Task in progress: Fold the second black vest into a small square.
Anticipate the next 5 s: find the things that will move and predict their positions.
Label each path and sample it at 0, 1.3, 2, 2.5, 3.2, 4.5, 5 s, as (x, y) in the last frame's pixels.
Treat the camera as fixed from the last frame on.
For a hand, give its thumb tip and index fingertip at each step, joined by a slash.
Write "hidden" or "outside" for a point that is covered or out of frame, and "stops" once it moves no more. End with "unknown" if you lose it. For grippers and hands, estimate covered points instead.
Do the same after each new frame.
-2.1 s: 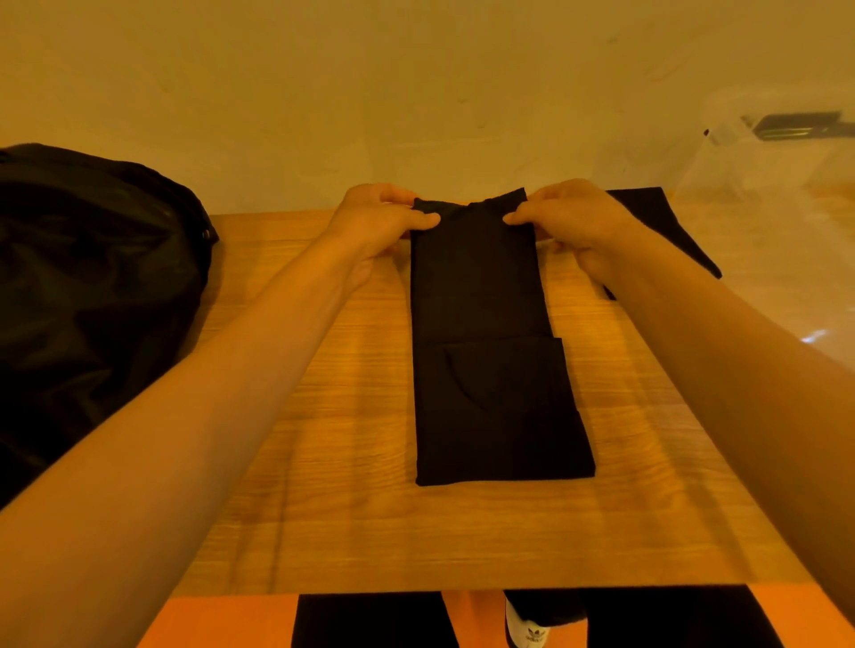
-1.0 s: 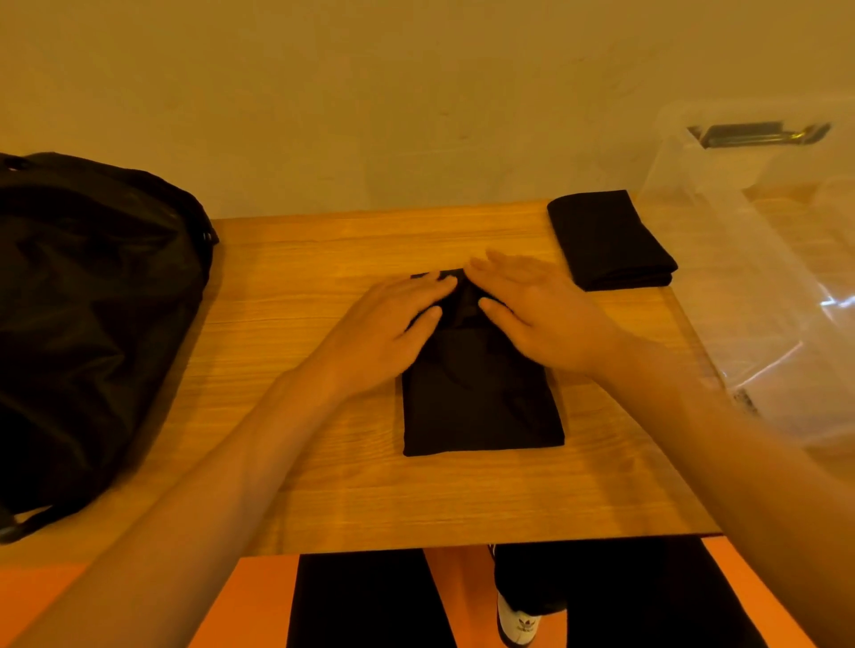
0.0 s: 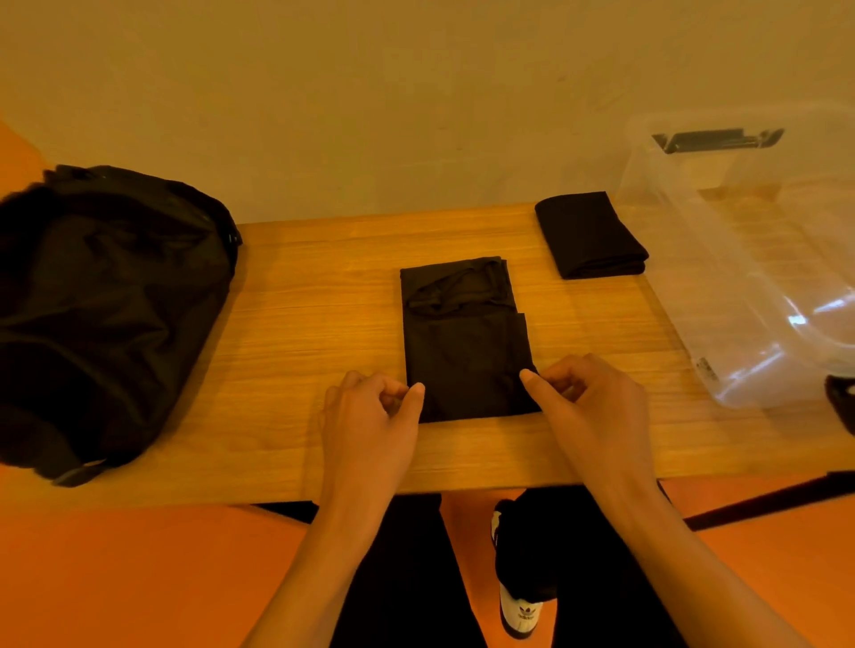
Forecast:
black vest: (465, 342) (470, 355) (470, 358) (473, 368) (472, 368) (462, 351) (466, 351)
left hand: (418, 376)/(416, 392) (412, 318)/(413, 310) (410, 333)/(415, 328) (467, 288)/(450, 249) (463, 309)/(446, 269) (449, 384)/(412, 314) (416, 443)/(415, 416)
right hand: (525, 371)/(531, 387) (503, 310)/(500, 301) (514, 317)/(505, 312) (461, 276)/(461, 241) (467, 300)/(472, 260) (488, 371)/(495, 310) (537, 432)/(523, 393)

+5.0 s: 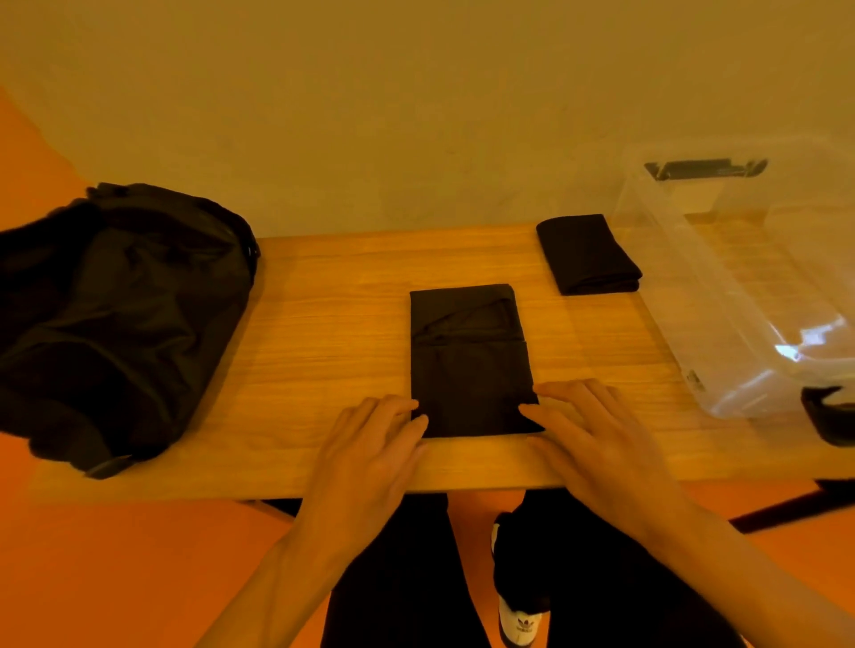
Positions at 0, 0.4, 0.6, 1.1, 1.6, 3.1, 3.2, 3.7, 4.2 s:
black vest: (470, 361) (469, 363) (469, 361) (471, 432) (467, 405) (455, 395) (454, 395) (450, 399) (460, 399)
left hand: (422, 446)/(422, 420) (421, 437)/(420, 419) (416, 437)/(422, 424) (425, 483)/(425, 487) (400, 357)/(416, 354) (450, 397)/(426, 339) (441, 400)/(411, 337) (445, 390)/(431, 331) (402, 363)/(401, 357)
right hand: (536, 437)/(524, 399) (540, 438)/(520, 405) (559, 454)/(527, 411) (560, 472)/(540, 462) (517, 351)/(501, 347) (467, 387)/(477, 335) (480, 384)/(492, 330) (453, 375)/(456, 327) (491, 356)/(495, 347)

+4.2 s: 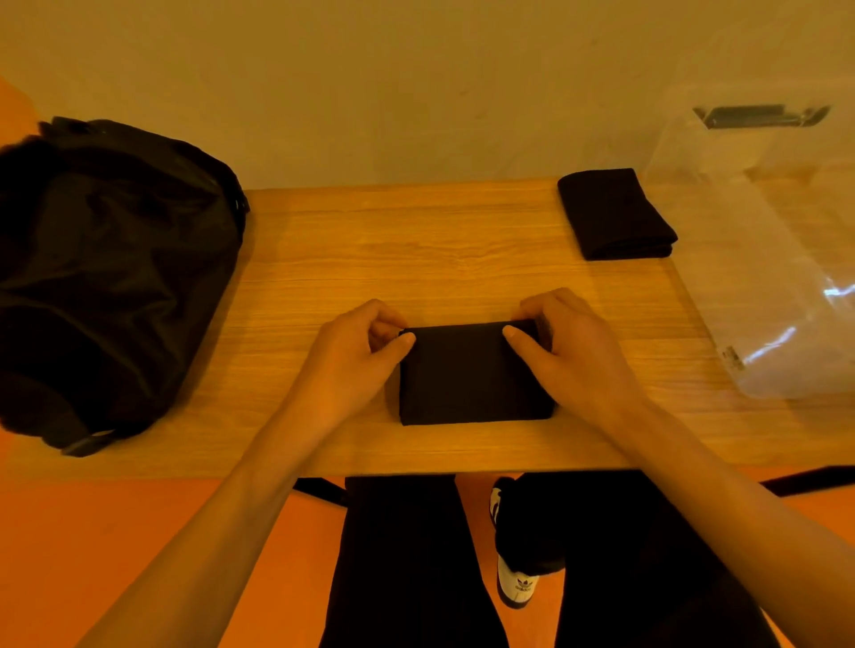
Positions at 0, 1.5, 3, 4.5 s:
black vest: (473, 373) (482, 367) (470, 365) (576, 214)
left hand: (409, 333)/(409, 327) (478, 338)/(462, 290) (455, 316)/(447, 316) (597, 148)/(583, 156)
right hand: (509, 327)/(512, 317) (491, 337)/(488, 299) (502, 343)/(511, 335) (640, 215)/(637, 232)

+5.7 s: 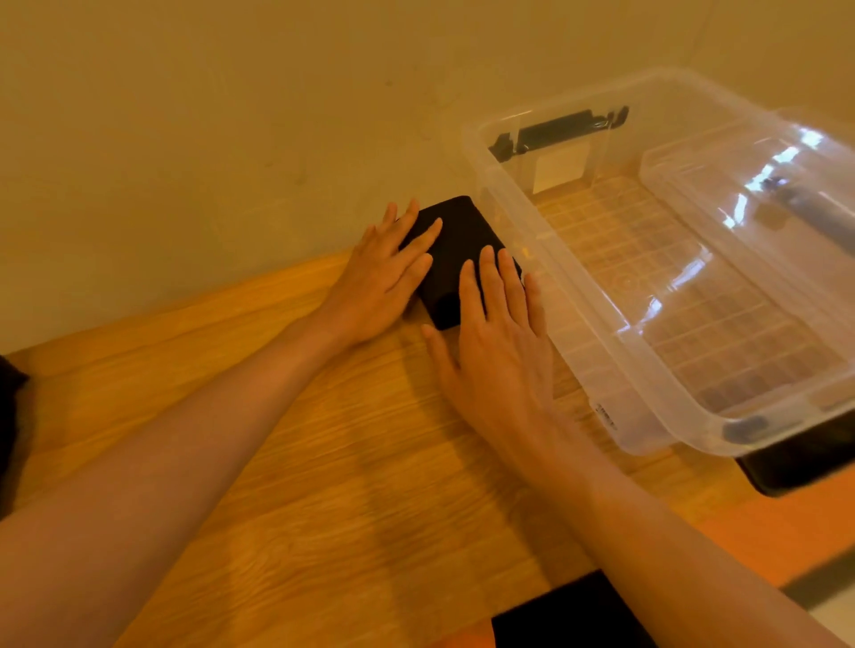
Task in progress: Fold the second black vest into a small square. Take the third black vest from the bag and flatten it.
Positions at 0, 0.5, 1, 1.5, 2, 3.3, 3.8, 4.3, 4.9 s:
black vest: hidden hidden hidden hidden hidden outside outside (222, 449) (335, 446)
left hand: (429, 253)/(439, 220) (385, 248)/(381, 212) outside/(21, 458) outside outside outside outside outside/(28, 77) (3, 50)/(68, 101)
right hand: (432, 317)/(478, 262) (411, 350)/(451, 275) (127, 452)/(192, 315) outside outside unknown

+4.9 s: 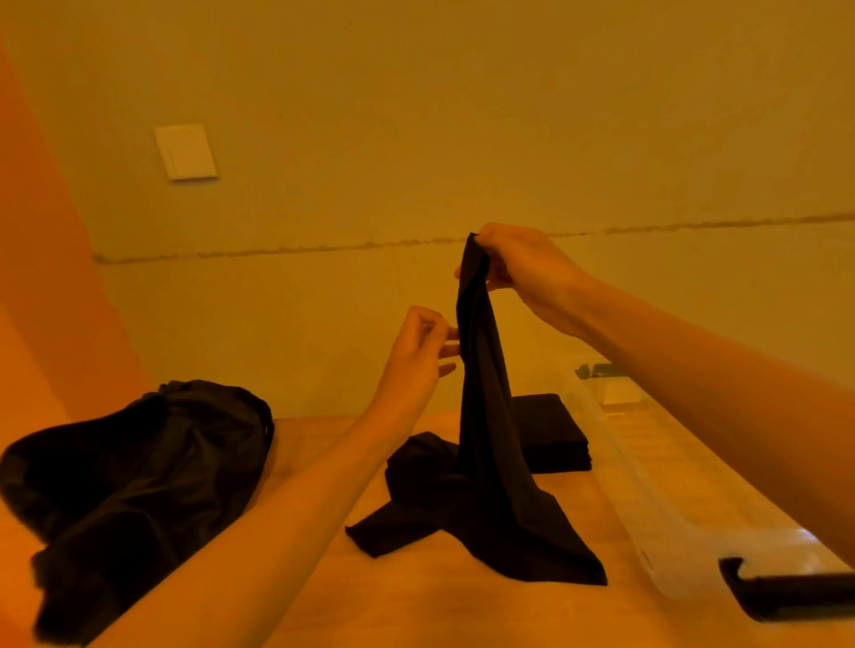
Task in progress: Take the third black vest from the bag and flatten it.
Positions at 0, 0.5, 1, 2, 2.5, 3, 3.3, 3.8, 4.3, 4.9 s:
black vest: (492, 461) (430, 426) (384, 441) (440, 569) (432, 529) (437, 470) (417, 483) (412, 497) (415, 507) (438, 501)
left hand: (452, 321)/(453, 331) (377, 268)/(391, 277) (319, 261)/(340, 276) (421, 462)/(420, 470) (424, 418)/(426, 406) (364, 295)/(367, 299) (370, 290)/(370, 289) (396, 305)/(391, 304) (407, 348)/(405, 346) (355, 443)/(358, 452)
right hand: (478, 238)/(463, 260) (422, 253)/(422, 295) (420, 307)/(428, 323) (431, 444)/(453, 458) (437, 369)/(440, 366) (469, 306)/(469, 312) (420, 302)/(422, 319) (415, 280)/(420, 336) (439, 331)/(433, 357) (464, 308)/(454, 305)

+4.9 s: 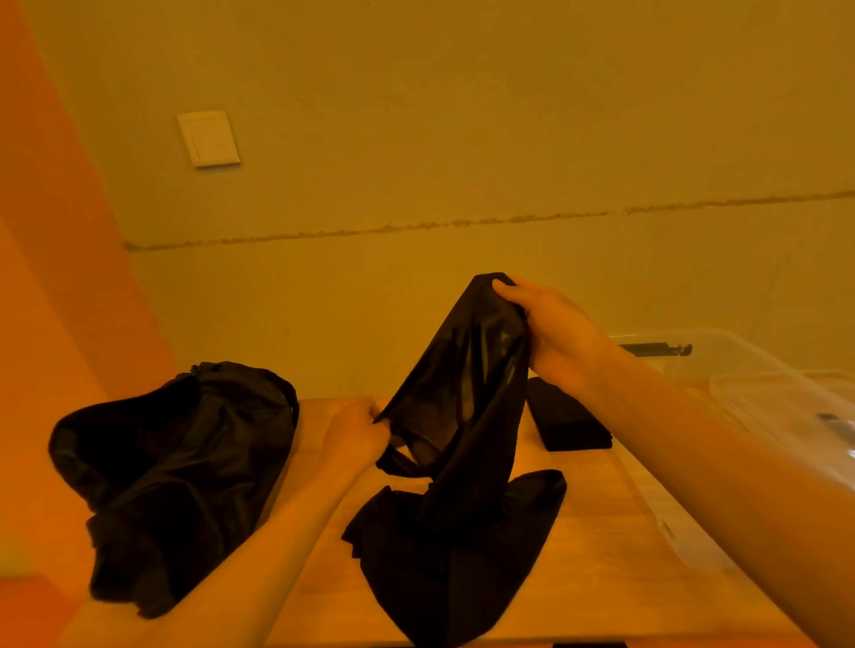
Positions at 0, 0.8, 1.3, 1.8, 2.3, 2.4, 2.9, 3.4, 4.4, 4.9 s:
black vest: (465, 474) (459, 479) (433, 416) (380, 141) (457, 51) (449, 46) (502, 62) (398, 64) (399, 179) (381, 274)
left hand: (381, 421)/(384, 429) (354, 403)/(363, 397) (313, 211)/(308, 184) outside outside outside outside outside outside unknown
right hand: (490, 286)/(479, 284) (528, 305)/(514, 312) (536, 246)/(526, 248) outside outside outside outside outside outside outside

